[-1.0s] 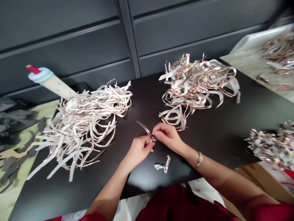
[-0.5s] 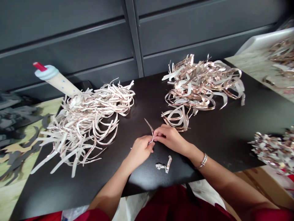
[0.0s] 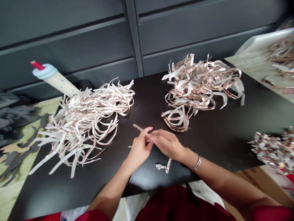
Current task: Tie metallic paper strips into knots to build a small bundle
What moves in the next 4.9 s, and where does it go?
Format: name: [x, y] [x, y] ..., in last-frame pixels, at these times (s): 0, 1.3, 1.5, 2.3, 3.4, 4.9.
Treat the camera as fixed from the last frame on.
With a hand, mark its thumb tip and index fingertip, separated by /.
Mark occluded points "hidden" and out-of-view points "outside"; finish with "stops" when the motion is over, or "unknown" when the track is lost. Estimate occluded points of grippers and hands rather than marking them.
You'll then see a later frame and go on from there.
white and rose-gold metallic strip: [143, 132] [140, 132] [131, 129] [115, 119] [115, 119] hidden
white and rose-gold metallic strip: hidden hidden hidden [173, 128] [173, 129] [140, 160]
left hand: [152, 141]/[152, 129] [147, 132]/[148, 129] [144, 132]/[146, 133] [121, 124]/[122, 123] [123, 123]/[124, 119] [157, 139]/[154, 140]
right hand: [154, 140]/[148, 141] [164, 143]/[149, 132] [165, 142]/[149, 131] [174, 151]/[164, 151] [186, 130]/[182, 129] [155, 136]/[156, 139]

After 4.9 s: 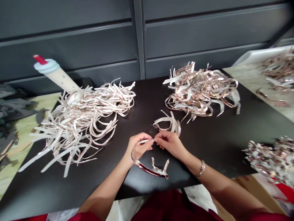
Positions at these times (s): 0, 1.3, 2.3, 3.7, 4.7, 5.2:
white and rose-gold metallic strip: [137, 162] [146, 158] [149, 126] [148, 129] [137, 129] [143, 134]
left hand: [155, 141]/[152, 142] [153, 142]/[155, 143] [157, 140]/[153, 148] [154, 149]/[155, 141] [151, 142]/[145, 131] [149, 148]/[148, 141]
right hand: [154, 138]/[155, 141] [158, 141]/[154, 144] [154, 143]/[156, 145] [154, 144]/[153, 148] [158, 144]/[143, 135] [167, 136]/[163, 129]

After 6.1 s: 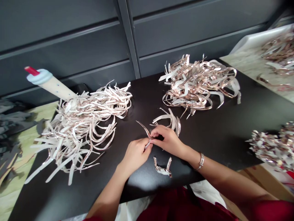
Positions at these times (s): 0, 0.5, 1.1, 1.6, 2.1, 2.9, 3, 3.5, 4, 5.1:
white and rose-gold metallic strip: [148, 133] [146, 136] [143, 134] [144, 136] [133, 138] [113, 124] [113, 125] [114, 124] hidden hidden
white and rose-gold metallic strip: hidden hidden hidden hidden hidden hidden hidden [168, 133] [154, 131] [129, 134]
left hand: [151, 144]/[151, 148] [152, 146]/[152, 134] [149, 142]/[149, 131] [150, 142]/[151, 136] [145, 144]/[147, 133] [115, 126]/[117, 126] [114, 126]/[116, 126] [116, 129]/[115, 123] [138, 133]/[140, 129] [153, 138]/[153, 146]
right hand: [150, 140]/[151, 140] [153, 144]/[146, 143] [154, 143]/[144, 138] [161, 143]/[149, 133] [168, 150]/[150, 138] [156, 168]/[149, 168] [159, 171]/[150, 170] [173, 143]/[168, 140] [151, 134]/[152, 136] [156, 139]/[151, 140]

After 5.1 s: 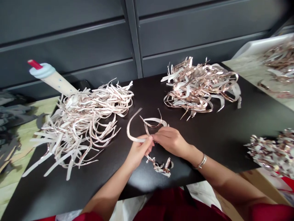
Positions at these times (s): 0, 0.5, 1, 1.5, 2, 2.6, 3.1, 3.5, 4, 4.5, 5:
white and rose-gold metallic strip: [129, 132] [136, 149] [148, 169] [145, 166] [148, 168] [148, 168] [141, 171] [150, 125] [158, 126] [149, 124] [140, 133]
left hand: [153, 137]/[153, 146] [151, 137]/[152, 143] [153, 141]/[157, 145] [153, 139]/[155, 147] [155, 142]/[154, 154] [155, 142]/[153, 152] [153, 142]/[153, 150] [155, 142]/[151, 151] [155, 147]/[152, 155] [150, 146]/[151, 152] [156, 148]/[152, 132]
right hand: [155, 138]/[151, 139] [156, 136]/[153, 138] [155, 137]/[155, 142] [156, 136]/[154, 141] [156, 138]/[158, 144] [156, 138]/[155, 143] [154, 139]/[155, 140] [153, 141]/[156, 145] [164, 141]/[159, 144] [153, 139]/[155, 142] [152, 144]/[150, 143]

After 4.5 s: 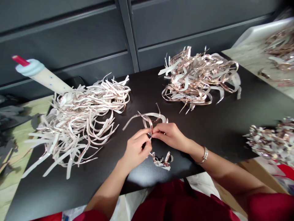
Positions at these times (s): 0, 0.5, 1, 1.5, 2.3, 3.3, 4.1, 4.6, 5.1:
white and rose-gold metallic strip: [147, 120] [138, 129] [139, 132] [140, 132] [137, 126] [146, 130] [147, 135] [146, 132] [138, 134]
left hand: [149, 141]/[150, 147] [155, 144]/[151, 127] [152, 150]/[151, 143] [148, 143]/[144, 130] [146, 134]/[144, 137] [148, 142]/[150, 129] [153, 143]/[151, 135] [152, 139]/[149, 132] [149, 138]/[148, 127]
right hand: [152, 134]/[154, 137] [151, 140]/[148, 138] [157, 137]/[147, 134] [159, 138]/[143, 135] [164, 127]/[170, 131] [147, 142]/[150, 139] [150, 137]/[148, 137] [154, 135]/[149, 124] [159, 137]/[148, 131]

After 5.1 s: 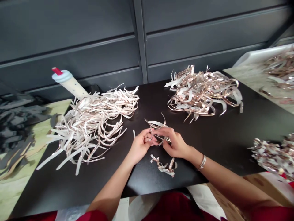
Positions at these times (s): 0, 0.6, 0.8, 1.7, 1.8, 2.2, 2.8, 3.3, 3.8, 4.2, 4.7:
white and rose-gold metallic strip: [146, 136] [129, 127] [110, 126] hidden hidden hidden hidden hidden hidden hidden hidden
white and rose-gold metallic strip: hidden hidden [157, 140] [159, 141] [160, 141] [161, 143] [150, 135] [149, 123] [144, 137] [151, 158] [156, 158]
small bunch of curved metallic strips: [159, 125] [159, 125] [159, 125] [159, 125] [161, 125] [163, 120] [168, 117] stops
left hand: [155, 140]/[155, 131] [147, 140]/[155, 139] [133, 135]/[141, 131] [160, 142]/[159, 144] [162, 144]/[162, 144] [157, 140]/[158, 142] [147, 134]/[148, 126] [154, 133]/[154, 146] [154, 134]/[154, 142] [158, 139]/[160, 146] [159, 139]/[159, 149]
right hand: [165, 141]/[155, 133] [172, 136]/[170, 126] [174, 125]/[176, 119] [173, 145]/[168, 141] [166, 143]/[164, 137] [162, 135]/[165, 135] [165, 140]/[163, 141] [165, 131]/[163, 131] [163, 133]/[161, 135] [161, 137]/[157, 138] [162, 135]/[161, 141]

